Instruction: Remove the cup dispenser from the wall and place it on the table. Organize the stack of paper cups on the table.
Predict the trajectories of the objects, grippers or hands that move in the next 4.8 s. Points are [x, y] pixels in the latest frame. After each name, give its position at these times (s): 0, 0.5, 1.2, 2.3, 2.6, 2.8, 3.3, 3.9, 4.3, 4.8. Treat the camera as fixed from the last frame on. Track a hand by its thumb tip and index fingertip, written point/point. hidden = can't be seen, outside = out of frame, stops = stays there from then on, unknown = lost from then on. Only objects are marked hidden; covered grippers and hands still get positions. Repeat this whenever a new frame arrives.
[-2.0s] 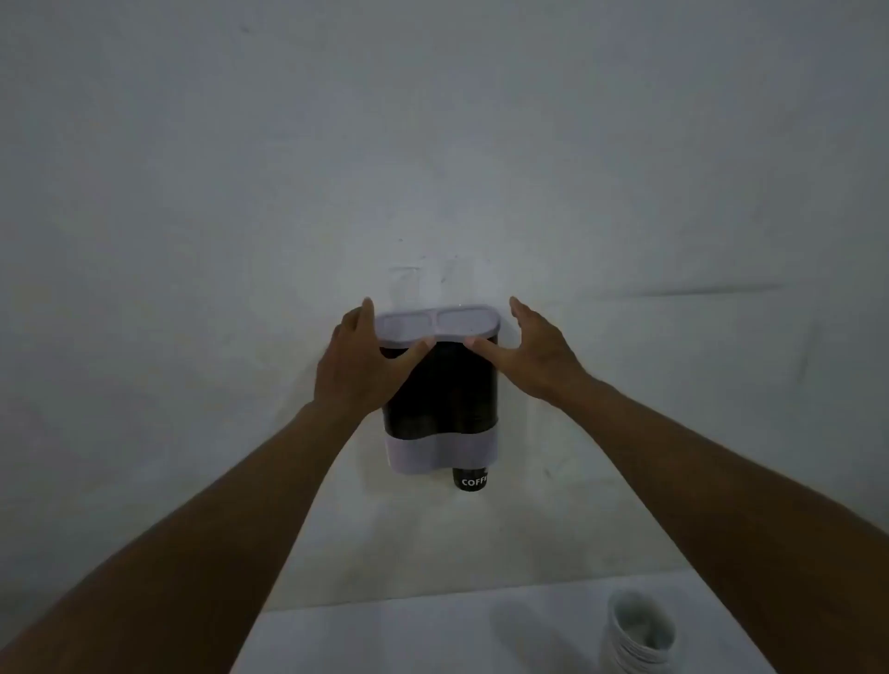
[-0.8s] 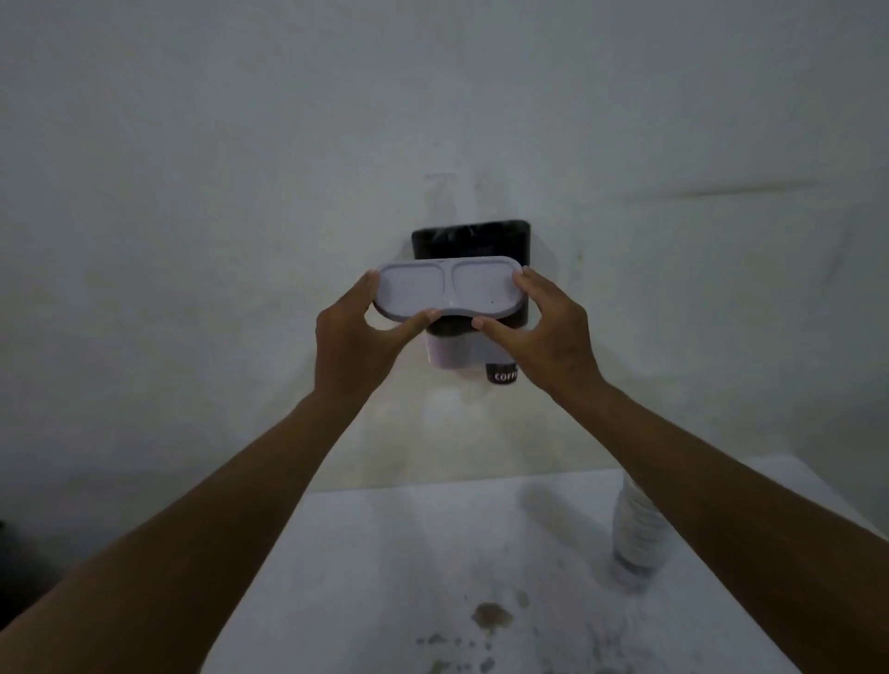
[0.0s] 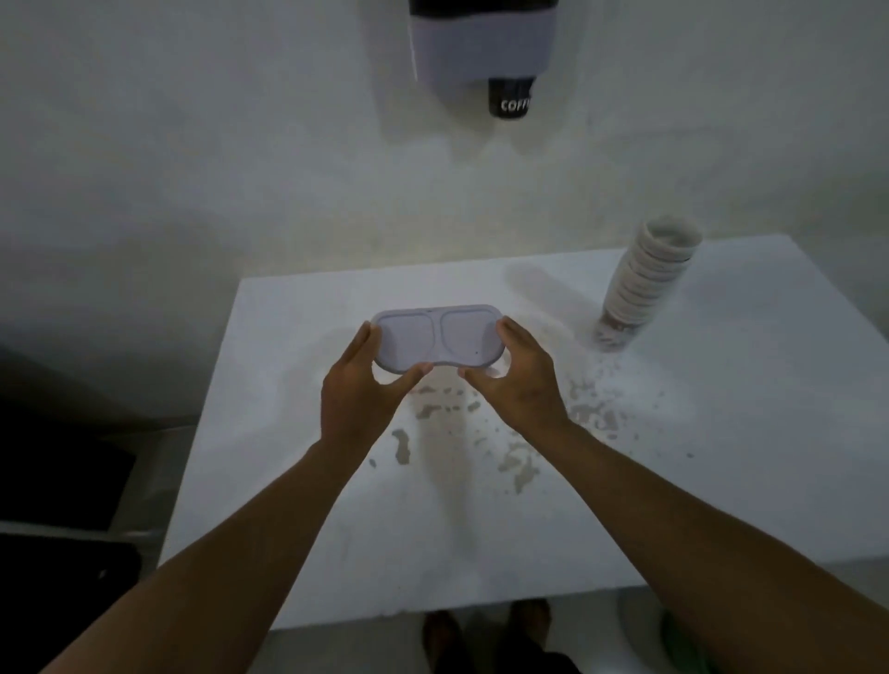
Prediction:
lavender dispenser lid: [438, 336] [427, 388] [489, 372] stops
stack of pink printed paper cups: [656, 264] [656, 264] [656, 264] [671, 247] [659, 251] [624, 277] [607, 304] [610, 298] [619, 304] [633, 304]
stack of black coffee paper cups: [620, 322] [620, 322] [620, 322] [639, 316] [627, 322] [599, 348] [586, 373] [591, 366] [600, 360] [603, 362]
clear plastic cup wrapper: [645, 283] [645, 283] [645, 283] [643, 267] [626, 275] [592, 299] [573, 323] [572, 306] stops
left hand: [428, 367]/[378, 321] [422, 410]/[384, 381] [476, 328]/[461, 313] [686, 275]/[658, 218] [661, 285]/[632, 235] [625, 313]/[595, 262] [629, 337]/[590, 275] [636, 328]/[592, 287] [592, 285]/[591, 272] [615, 253]/[594, 260]
right hand: [457, 371]/[496, 324] [444, 415]/[476, 375] [520, 345]/[526, 323] [666, 253]/[693, 208] [659, 254]/[676, 216] [627, 284]/[639, 237] [613, 297]/[602, 280] [619, 288]/[609, 285] [613, 279]/[615, 255] [621, 284]/[630, 283]

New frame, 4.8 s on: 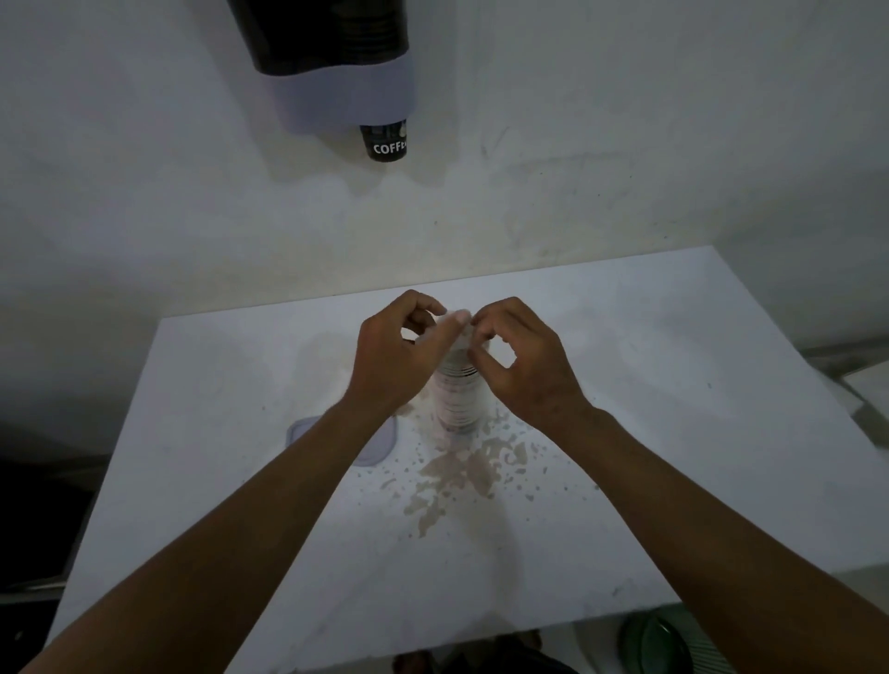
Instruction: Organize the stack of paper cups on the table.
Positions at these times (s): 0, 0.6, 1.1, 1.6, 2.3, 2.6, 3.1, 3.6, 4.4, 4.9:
clear plastic cup wrapper: [458, 354] [451, 351] [464, 349] [459, 336] [462, 354] [462, 376] [464, 394] [461, 396] [449, 401] [452, 397]
left hand: [458, 315]/[445, 320] [402, 310]/[415, 302] [427, 333]/[443, 337] [454, 334]/[442, 301] [433, 353]/[447, 321] [428, 346]/[447, 325] [441, 356]/[449, 337] [447, 375]/[428, 349] [425, 378]/[422, 372] [436, 371]/[427, 357]
right hand: [475, 342]/[480, 341] [474, 335]/[471, 324] [510, 317]/[486, 317] [465, 336]/[472, 294] [489, 328]/[484, 335] [488, 340]/[489, 344] [497, 341]/[480, 334] [497, 353]/[489, 346] [481, 379]/[485, 378] [473, 378]/[476, 344]

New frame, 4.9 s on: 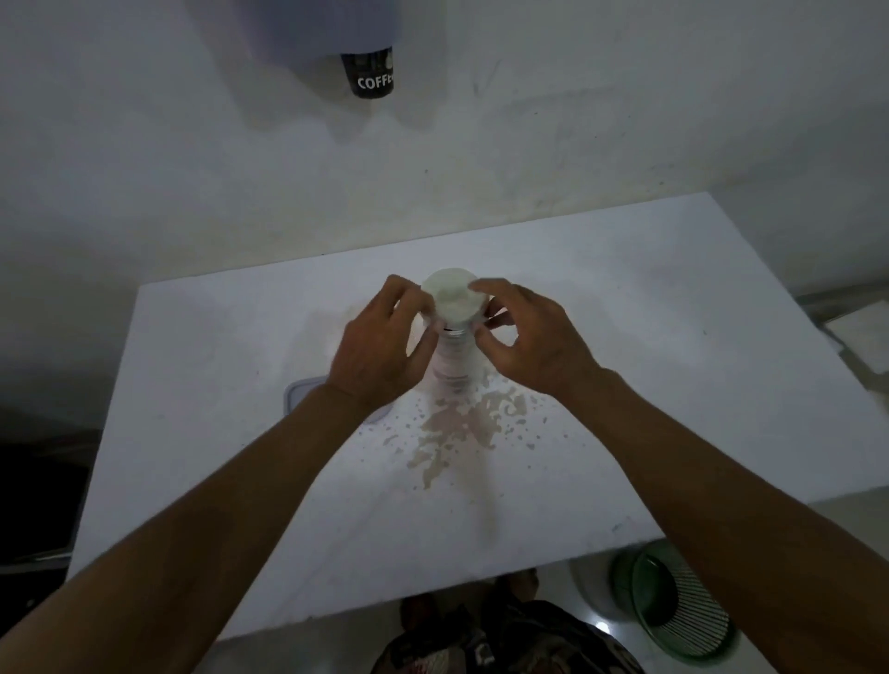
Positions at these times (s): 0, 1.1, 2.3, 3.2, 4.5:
stack of black coffee paper cups: [453, 375] [457, 367] [457, 367] [458, 351] [456, 359]
clear plastic cup wrapper: [454, 347] [453, 339] [461, 354] [459, 356] [453, 372]
left hand: [438, 322]/[428, 307] [411, 300]/[404, 299] [421, 341]/[430, 346] [480, 347]/[438, 311] [481, 365]/[450, 331]
right hand: [476, 327]/[478, 292] [492, 283]/[488, 284] [496, 334]/[487, 327] [486, 307]/[479, 278] [457, 353]/[482, 294]

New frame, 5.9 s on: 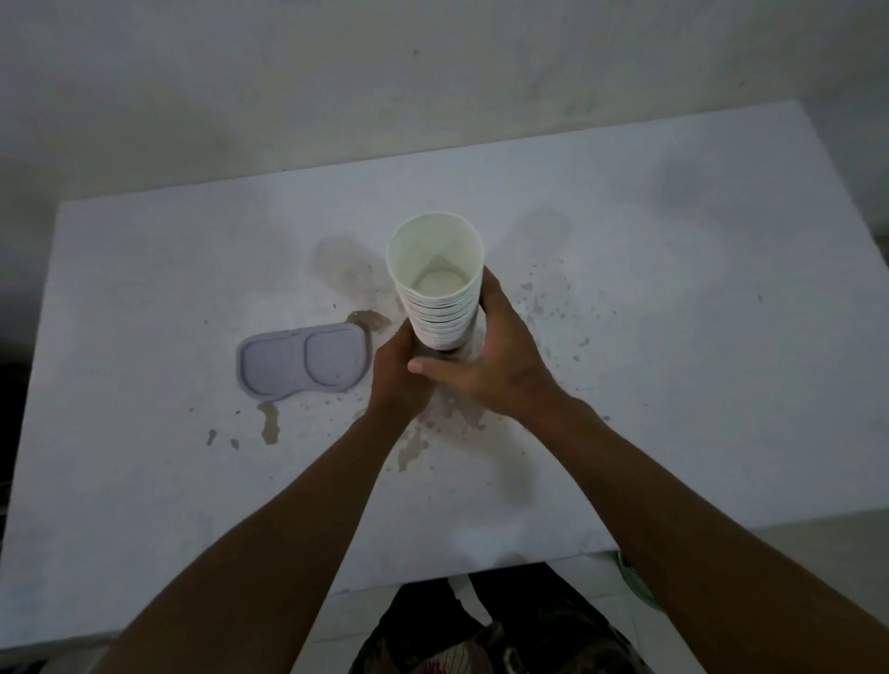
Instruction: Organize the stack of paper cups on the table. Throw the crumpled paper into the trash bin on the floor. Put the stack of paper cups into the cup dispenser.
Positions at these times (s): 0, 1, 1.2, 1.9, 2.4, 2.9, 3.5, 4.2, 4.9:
stack of pink printed paper cups: [438, 278] [523, 245] [558, 235] [537, 264] stops
stack of black coffee paper cups: [444, 342] [473, 316] [510, 306] [512, 316] stops
clear plastic cup wrapper: [442, 356] [436, 336] [431, 329] [461, 358] [511, 403] [651, 494] [713, 561] [648, 548] [648, 548]
left hand: [455, 338]/[440, 312] [448, 338]/[447, 323] [420, 324]/[419, 309] [441, 350]/[467, 338] [525, 474]/[538, 462] outside/[775, 654] outside/[873, 668] [776, 609]/[769, 579] outside
right hand: [417, 358]/[461, 265] [460, 331]/[511, 268] [488, 315]/[543, 253] [543, 350]/[545, 357] [555, 499]/[567, 503] [804, 657]/[784, 645] outside [810, 623]/[805, 601] outside

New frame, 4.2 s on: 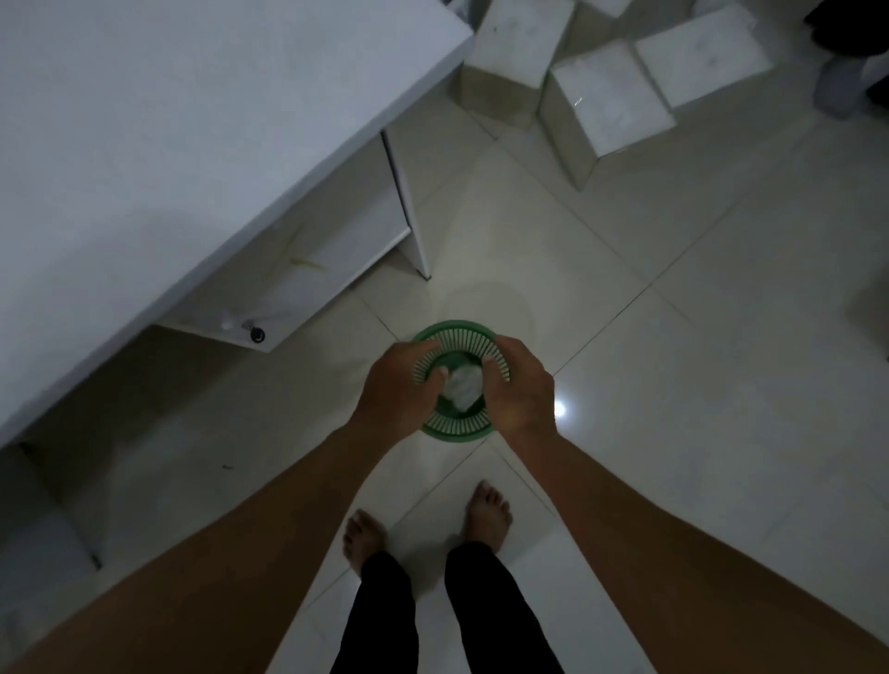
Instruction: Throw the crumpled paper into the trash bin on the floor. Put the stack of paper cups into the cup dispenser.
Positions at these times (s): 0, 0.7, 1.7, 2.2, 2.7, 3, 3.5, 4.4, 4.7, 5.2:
right hand: [491, 359]/[490, 340] outside outside outside outside outside outside outside outside unknown

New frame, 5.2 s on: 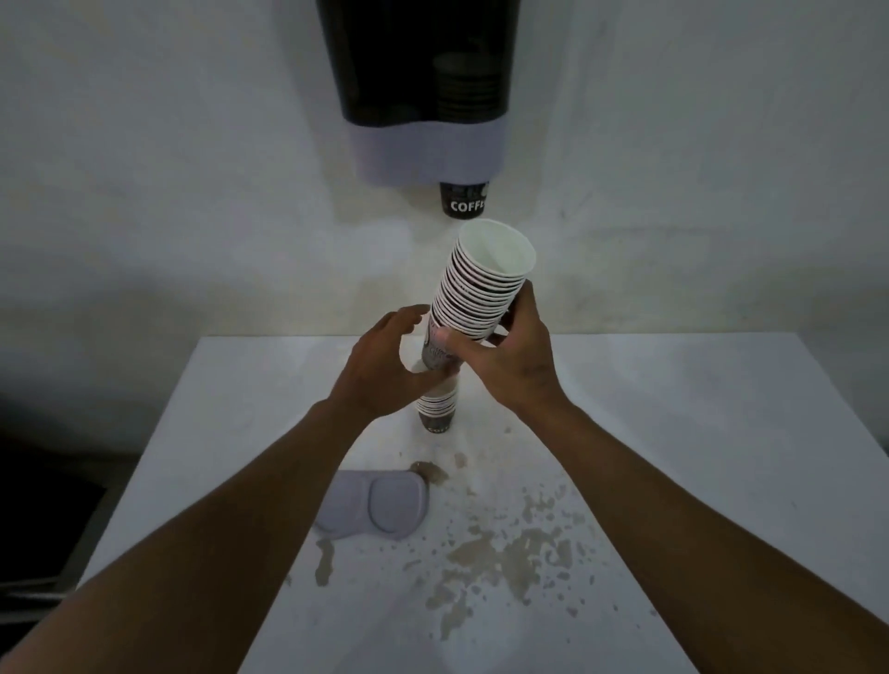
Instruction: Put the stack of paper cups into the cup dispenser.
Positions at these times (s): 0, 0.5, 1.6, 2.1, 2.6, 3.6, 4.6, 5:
stack of pink printed paper cups: [478, 289] [451, 191] outside outside outside [391, 201] [391, 201] hidden
stack of black coffee paper cups: [438, 407] [438, 407] [438, 407] [438, 407] [438, 407] [438, 407] [427, 334] [386, 172]
left hand: [461, 368]/[430, 309] [432, 272]/[423, 204] outside outside outside [414, 346]/[398, 318] [436, 368]/[404, 312] [409, 212]/[370, 150]
right hand: [439, 333]/[495, 273] [414, 192]/[469, 164] outside outside outside [436, 345]/[441, 316] [422, 315]/[450, 265] [431, 116]/[448, 69]

